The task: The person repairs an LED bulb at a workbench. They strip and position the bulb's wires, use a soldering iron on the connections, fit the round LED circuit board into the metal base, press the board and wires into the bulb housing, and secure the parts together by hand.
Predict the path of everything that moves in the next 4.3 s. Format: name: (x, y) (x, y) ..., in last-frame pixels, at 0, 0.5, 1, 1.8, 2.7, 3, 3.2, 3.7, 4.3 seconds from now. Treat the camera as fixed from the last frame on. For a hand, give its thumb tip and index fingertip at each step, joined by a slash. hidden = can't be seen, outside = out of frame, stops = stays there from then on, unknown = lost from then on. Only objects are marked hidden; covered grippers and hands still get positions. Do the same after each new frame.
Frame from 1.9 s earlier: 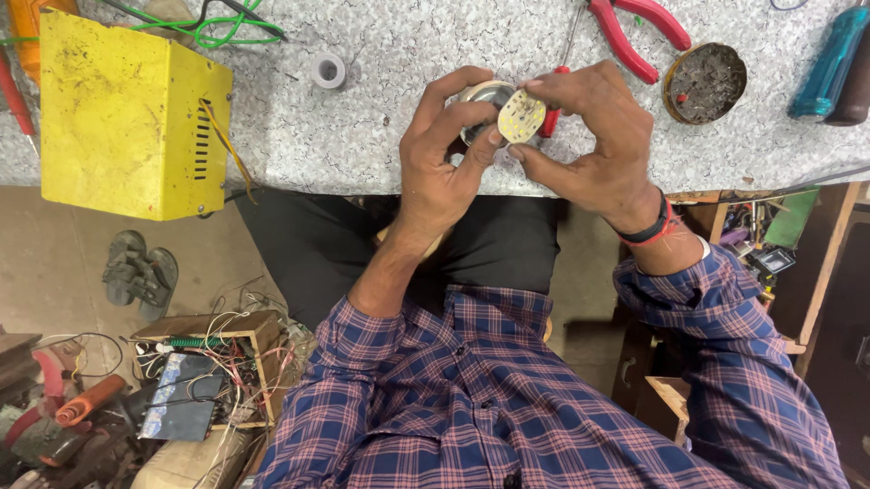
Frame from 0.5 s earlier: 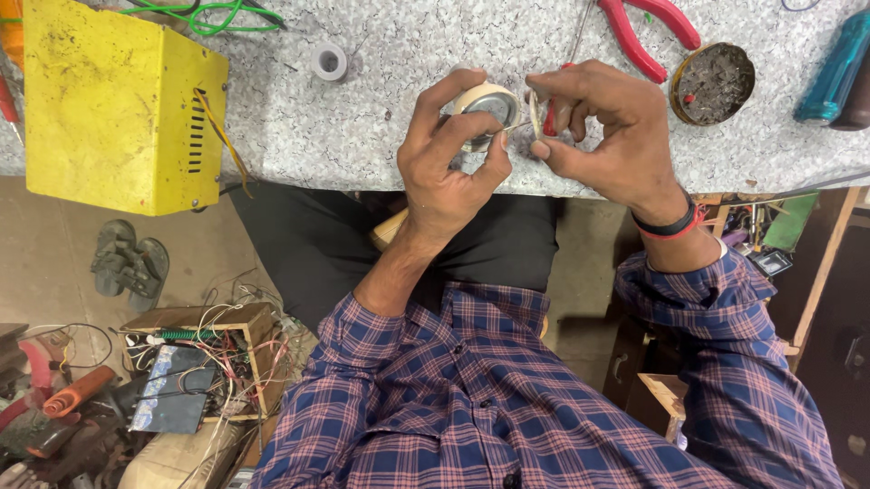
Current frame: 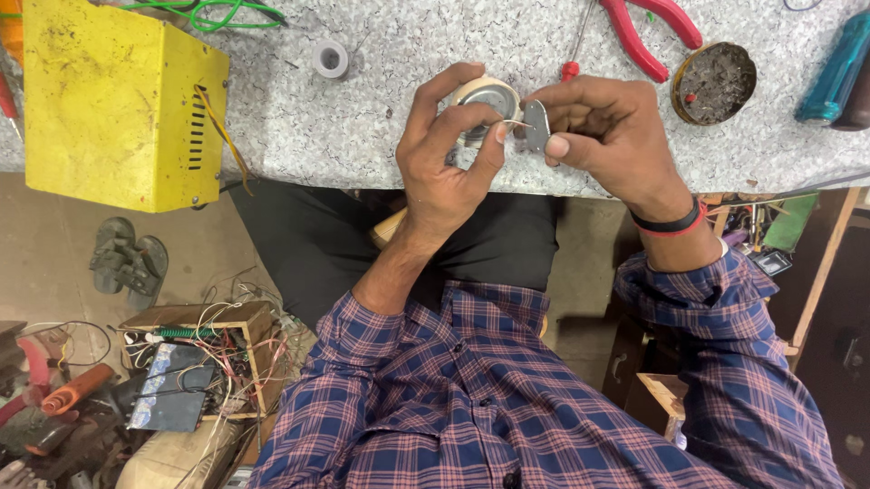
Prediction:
cream LED bulb housing: (484, 105) (487, 103) (502, 91) (511, 108) (506, 114) stops
round LED circuit board: (537, 126) (524, 120) (524, 106) (513, 106) (510, 112) (508, 113) (506, 111) stops
left hand: (504, 128)/(495, 119) (506, 127)/(505, 105) (497, 131)/(510, 80) (501, 122)/(501, 62) (493, 119)/(505, 64) (492, 119)/(506, 65) (497, 123)/(505, 68) stops
right hand: (544, 144)/(531, 102) (517, 150)/(536, 88) (517, 134)/(532, 78) (525, 117)/(532, 85) (512, 132)/(525, 89) (513, 132)/(522, 88) stops

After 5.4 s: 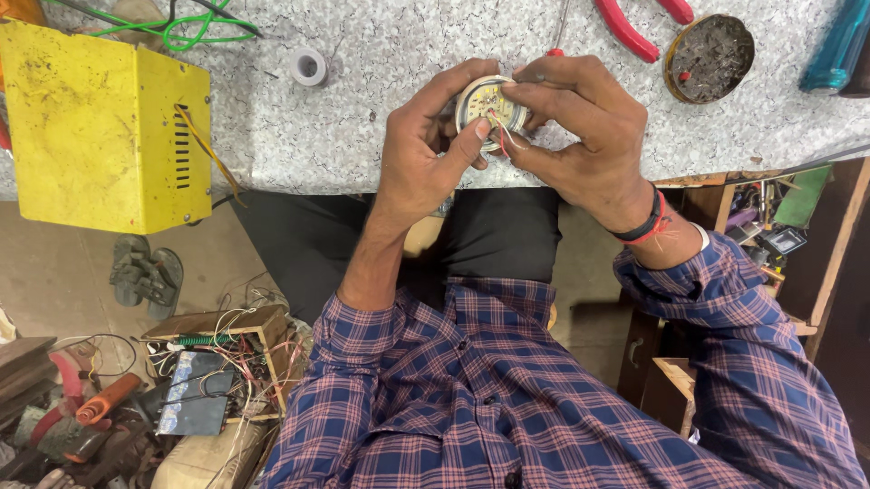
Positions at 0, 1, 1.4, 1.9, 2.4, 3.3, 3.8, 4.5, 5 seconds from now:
cream LED bulb housing: (489, 111) (489, 118) (488, 128) (482, 134) (482, 134) (488, 135) (489, 132) (484, 129) (483, 136)
round LED circuit board: (491, 107) (493, 117) (490, 127) (484, 136) (485, 134) (490, 133) (491, 129) (487, 127) (486, 136)
left hand: (486, 125)/(488, 67) (484, 121)/(490, 76) (481, 145)/(488, 88) (468, 150)/(484, 92) (477, 151)/(485, 91) (478, 147)/(487, 91) (473, 148)/(488, 89) (472, 141)/(484, 89) (471, 149)/(481, 96)
right hand: (504, 131)/(509, 90) (503, 132)/(517, 101) (498, 144)/(503, 109) (507, 139)/(501, 115) (506, 138)/(501, 113) (498, 153)/(502, 114) (497, 150)/(501, 112) (499, 145)/(502, 113) (493, 153)/(500, 118)

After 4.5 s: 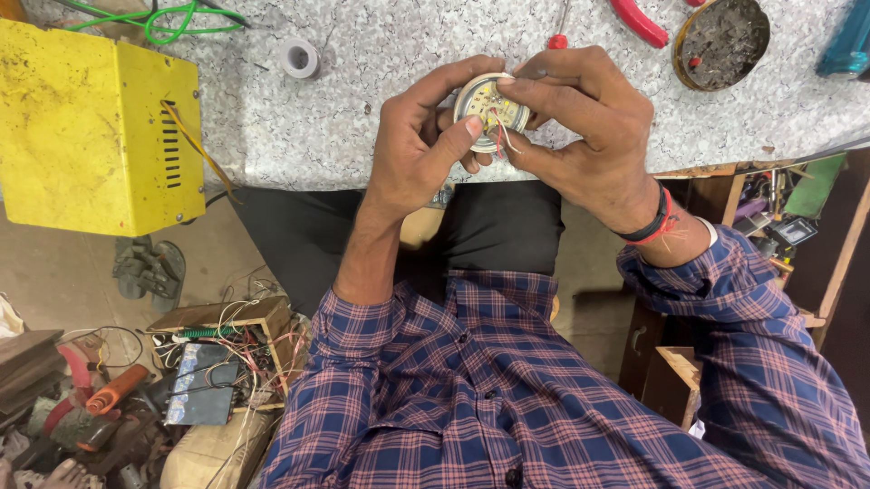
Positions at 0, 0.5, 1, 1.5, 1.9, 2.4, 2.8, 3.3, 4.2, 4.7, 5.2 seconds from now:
cream LED bulb housing: (489, 110) (488, 118) (492, 111) (501, 97) (505, 94) (503, 99) (498, 104) (496, 106) (490, 87) (471, 84) (475, 87)
round LED circuit board: (492, 107) (491, 117) (516, 118) (536, 95) (519, 100) (509, 102) (501, 108) (498, 109) (497, 85) (476, 83) (481, 89)
left hand: (476, 122)/(489, 66) (475, 132)/(486, 74) (482, 145)/(486, 77) (498, 141)/(484, 64) (493, 139)/(487, 56) (484, 136)/(489, 66) (484, 126)/(485, 71) (484, 122)/(486, 73) (491, 105)/(482, 43) (476, 99)/(457, 39) (481, 103)/(460, 45)
right hand: (505, 127)/(510, 91) (499, 135)/(507, 96) (509, 134)/(536, 87) (532, 117)/(543, 62) (514, 125)/(541, 73) (512, 123)/(528, 78) (508, 124)/(518, 84) (502, 123)/(511, 86) outside outside outside

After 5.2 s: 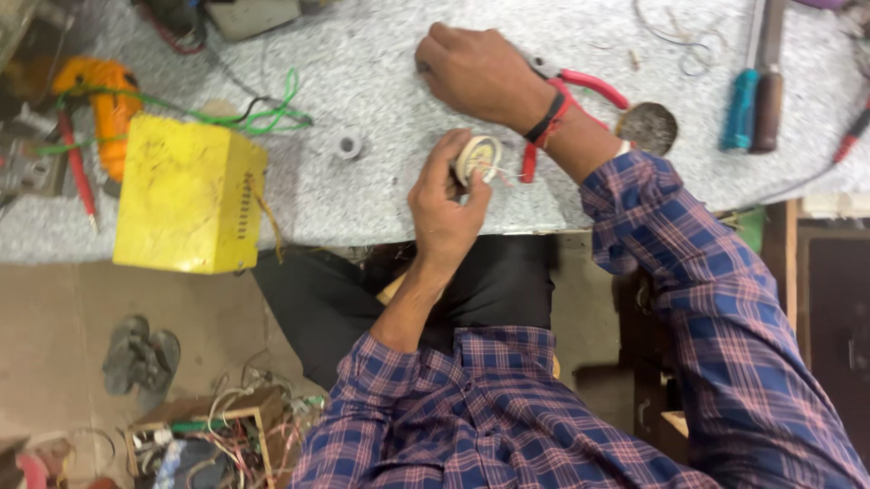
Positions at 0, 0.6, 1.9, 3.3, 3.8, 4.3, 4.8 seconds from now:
cream LED bulb housing: (476, 160) (481, 169) (507, 173) (509, 178) (508, 176) (509, 177) (505, 172)
round LED circuit board: (480, 162) (484, 170) (511, 175) (517, 184) (517, 181) (520, 181) (514, 175)
left hand: (480, 172)/(464, 133) (479, 181)/(469, 139) (505, 180)/(510, 143) (512, 182)/(515, 141) (508, 179)/(513, 143) (515, 179)/(518, 148) (507, 172)/(514, 138)
right hand: (427, 74)/(430, 61) (533, 158)/(536, 146) (538, 168)/(538, 153) (526, 168)/(511, 157) (520, 163)/(504, 154) (524, 162)/(509, 151) (511, 155)/(500, 143)

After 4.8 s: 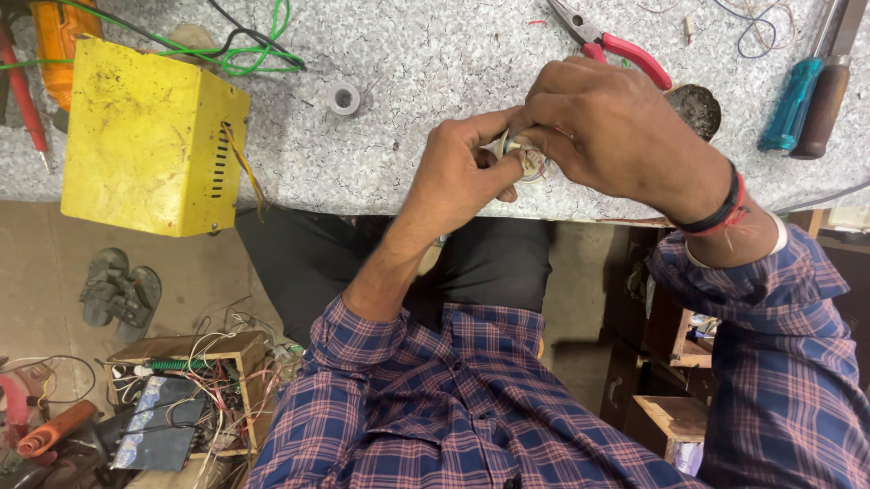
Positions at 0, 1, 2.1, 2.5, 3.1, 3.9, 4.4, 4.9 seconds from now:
cream LED bulb housing: (518, 155) (516, 158) (508, 149) (519, 159) (523, 165) (525, 163) (484, 124) (465, 104)
round LED circuit board: (527, 160) (521, 162) (511, 151) (521, 160) (525, 167) (528, 163) (486, 122) (480, 106)
small red screwdriver: (590, 91) (590, 91) (590, 91) (586, 130) (618, 186) (594, 196) (554, 173) (546, 123)
left hand: (521, 156)/(533, 116) (512, 158)/(530, 117) (499, 152)/(515, 109) (508, 162)/(526, 118) (510, 167)/(531, 122) (518, 165)/(532, 120) (485, 135)/(478, 87) (474, 123)/(467, 76)
right hand: (529, 140)/(518, 123) (520, 147)/(514, 134) (595, 118)/(562, 106) (601, 108)/(600, 98) (579, 160)/(678, 110) (553, 174)/(605, 145) (537, 161)/(576, 135) (540, 119)/(614, 65)

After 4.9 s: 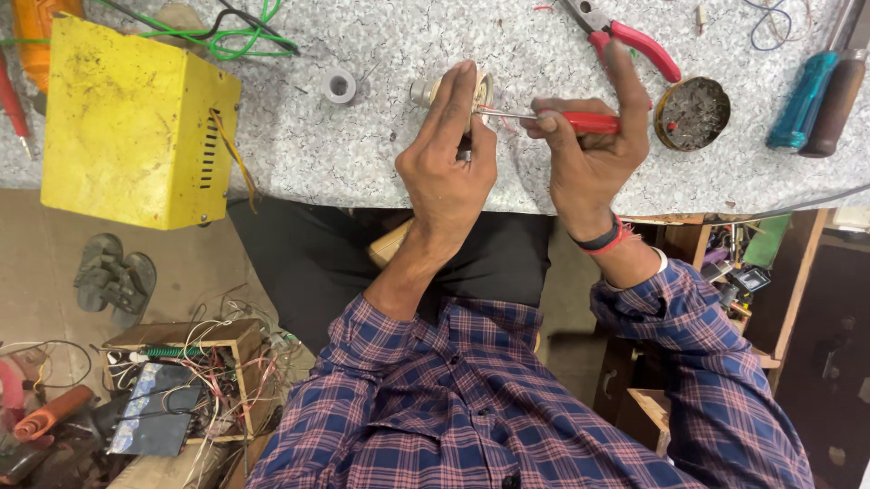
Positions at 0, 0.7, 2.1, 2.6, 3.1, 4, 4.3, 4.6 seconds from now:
cream LED bulb housing: (465, 95) (464, 98) (441, 111) (435, 118) (435, 115) (467, 113) stops
round LED circuit board: (481, 98) (480, 100) (445, 111) (435, 118) (435, 115) (471, 114) stops
small red screwdriver: (551, 120) (549, 123) outside hidden hidden (539, 125) (535, 127) (531, 128)
left hand: (475, 115)/(468, 66) (473, 117)/(463, 69) (457, 128)/(412, 72) (448, 132)/(426, 76) (447, 130)/(426, 71) (481, 137)/(461, 71) stops
right hand: (543, 112)/(623, 58) (544, 126)/(638, 61) outside unknown

